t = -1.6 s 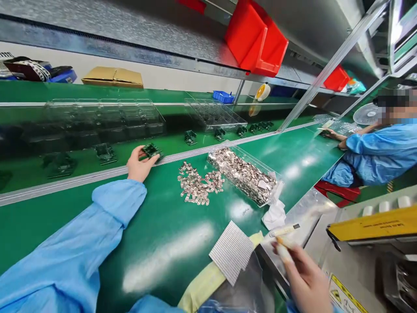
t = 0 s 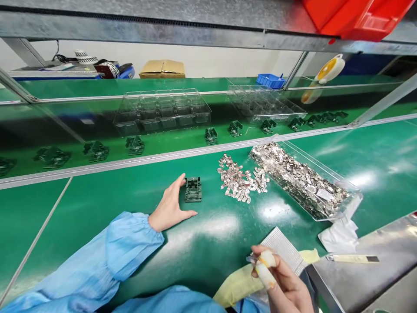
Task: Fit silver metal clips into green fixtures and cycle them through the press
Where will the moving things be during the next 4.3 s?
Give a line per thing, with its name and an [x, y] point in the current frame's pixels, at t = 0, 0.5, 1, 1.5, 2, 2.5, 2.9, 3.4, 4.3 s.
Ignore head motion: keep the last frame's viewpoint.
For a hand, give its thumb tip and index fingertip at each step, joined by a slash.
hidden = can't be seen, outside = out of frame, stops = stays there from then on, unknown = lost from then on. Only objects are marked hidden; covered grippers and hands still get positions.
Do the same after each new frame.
green plastic fixture: [193, 190] [239, 236] [248, 250] [247, 253] [250, 262] [300, 259] [300, 261] [296, 252] [284, 246]
left hand: [197, 210]/[186, 174] [233, 251]/[236, 224] [243, 263]/[243, 235] [243, 252]/[244, 238] [248, 262]/[247, 245] [292, 259]/[288, 238] [288, 258]/[292, 243] [290, 257]/[286, 236] [278, 251]/[276, 231]
right hand: [258, 266]/[253, 253] [250, 254]/[248, 249] [249, 259]/[248, 252] [248, 258]/[248, 253] [251, 260]/[256, 265] [301, 294]/[290, 287] [283, 285]/[275, 286] [284, 304]/outside [281, 255]/[278, 247]

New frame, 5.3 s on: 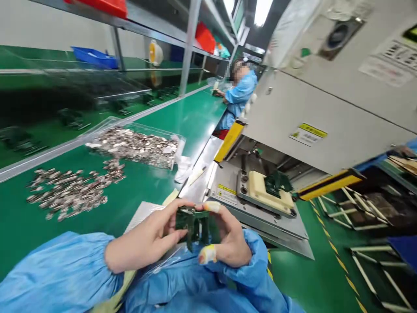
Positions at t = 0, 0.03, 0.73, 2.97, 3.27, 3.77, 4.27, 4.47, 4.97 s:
green plastic fixture: [197, 226] [208, 227] [313, 184] hidden hidden hidden hidden hidden hidden
green plastic fixture: [278, 183] [278, 183] [259, 173] outside outside stops
left hand: [187, 231]/[197, 205] [198, 228]/[207, 201] [271, 186]/[265, 163] outside unknown

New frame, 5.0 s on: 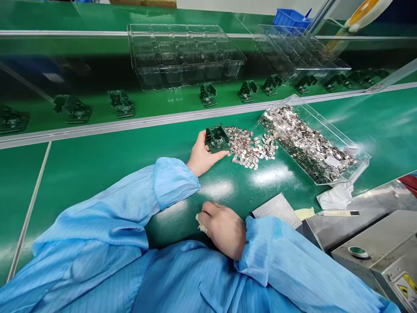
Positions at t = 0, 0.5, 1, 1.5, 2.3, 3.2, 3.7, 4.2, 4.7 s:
green plastic fixture: [216, 137] [238, 166] [252, 184] [257, 195] [258, 200] [283, 232] [311, 219] [307, 215] [297, 209]
small silver metal clip: [198, 219] [246, 200] [273, 207] [265, 204] hidden hidden hidden hidden hidden
left hand: [229, 153]/[215, 132] [251, 181]/[234, 160] [258, 200]/[247, 172] [258, 209]/[256, 183] [255, 200]/[256, 188] [275, 230]/[280, 216] [312, 223]/[307, 205] [306, 220]/[302, 203] [297, 213]/[291, 197]
right hand: [206, 223]/[201, 224] [249, 205]/[244, 202] [275, 214]/[270, 206] [265, 206]/[263, 203] [261, 204]/[264, 201] [289, 235]/[292, 237] [290, 235]/[277, 241] [281, 239]/[271, 245] [293, 252]/[294, 257]

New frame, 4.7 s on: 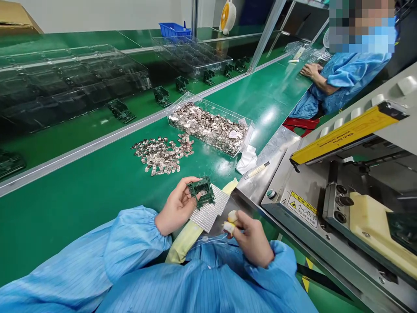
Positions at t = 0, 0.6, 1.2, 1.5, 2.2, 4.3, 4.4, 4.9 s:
green plastic fixture: [404, 231] [404, 231] [404, 231] [404, 231] [404, 231] [92, 130] [92, 120] [115, 115]
green plastic fixture: [202, 191] [205, 196] [207, 197] [206, 200] hidden hidden hidden hidden
left hand: [204, 195]/[201, 181] [200, 199]/[202, 186] [198, 203]/[202, 188] [200, 203]/[201, 189] [383, 242]/[392, 210] [103, 129]/[79, 118] [101, 123]/[75, 112] [94, 121]/[73, 107]
right hand: [227, 225]/[229, 229] [213, 204]/[207, 198] [205, 198]/[206, 194] [208, 202]/[216, 182] unknown

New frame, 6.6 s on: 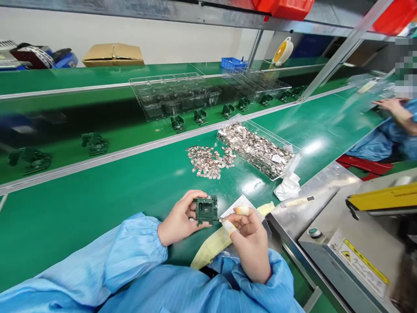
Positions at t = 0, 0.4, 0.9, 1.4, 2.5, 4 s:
green plastic fixture: [207, 210] [221, 219] [220, 221] [219, 226] [264, 208] [245, 207]
left hand: [211, 225]/[206, 198] [223, 229]/[222, 208] [218, 223]/[220, 209] [220, 226]/[221, 213] [260, 211]/[265, 198] [242, 209]/[244, 197]
right hand: [226, 222]/[234, 213] [228, 227]/[234, 220] [226, 227]/[232, 215] [221, 225]/[231, 219] [251, 232]/[246, 238] [253, 217]/[250, 213]

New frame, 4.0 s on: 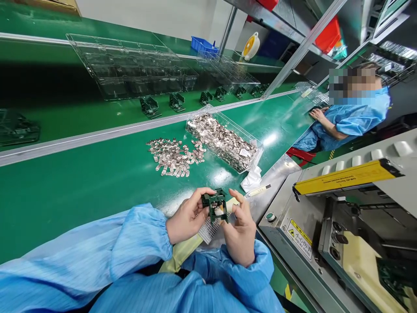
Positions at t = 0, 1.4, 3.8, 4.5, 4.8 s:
green plastic fixture: [395, 280] [395, 280] [127, 100] [120, 103] [120, 103]
green plastic fixture: [214, 204] [235, 236] hidden hidden hidden
left hand: [211, 208]/[214, 195] [229, 234]/[235, 218] [147, 112]/[136, 96] [191, 194]/[197, 176] [210, 211]/[211, 217]
right hand: [222, 214]/[219, 211] [233, 256]/[251, 216] [264, 254]/[263, 217] [212, 221]/[200, 203] [208, 237]/[197, 229]

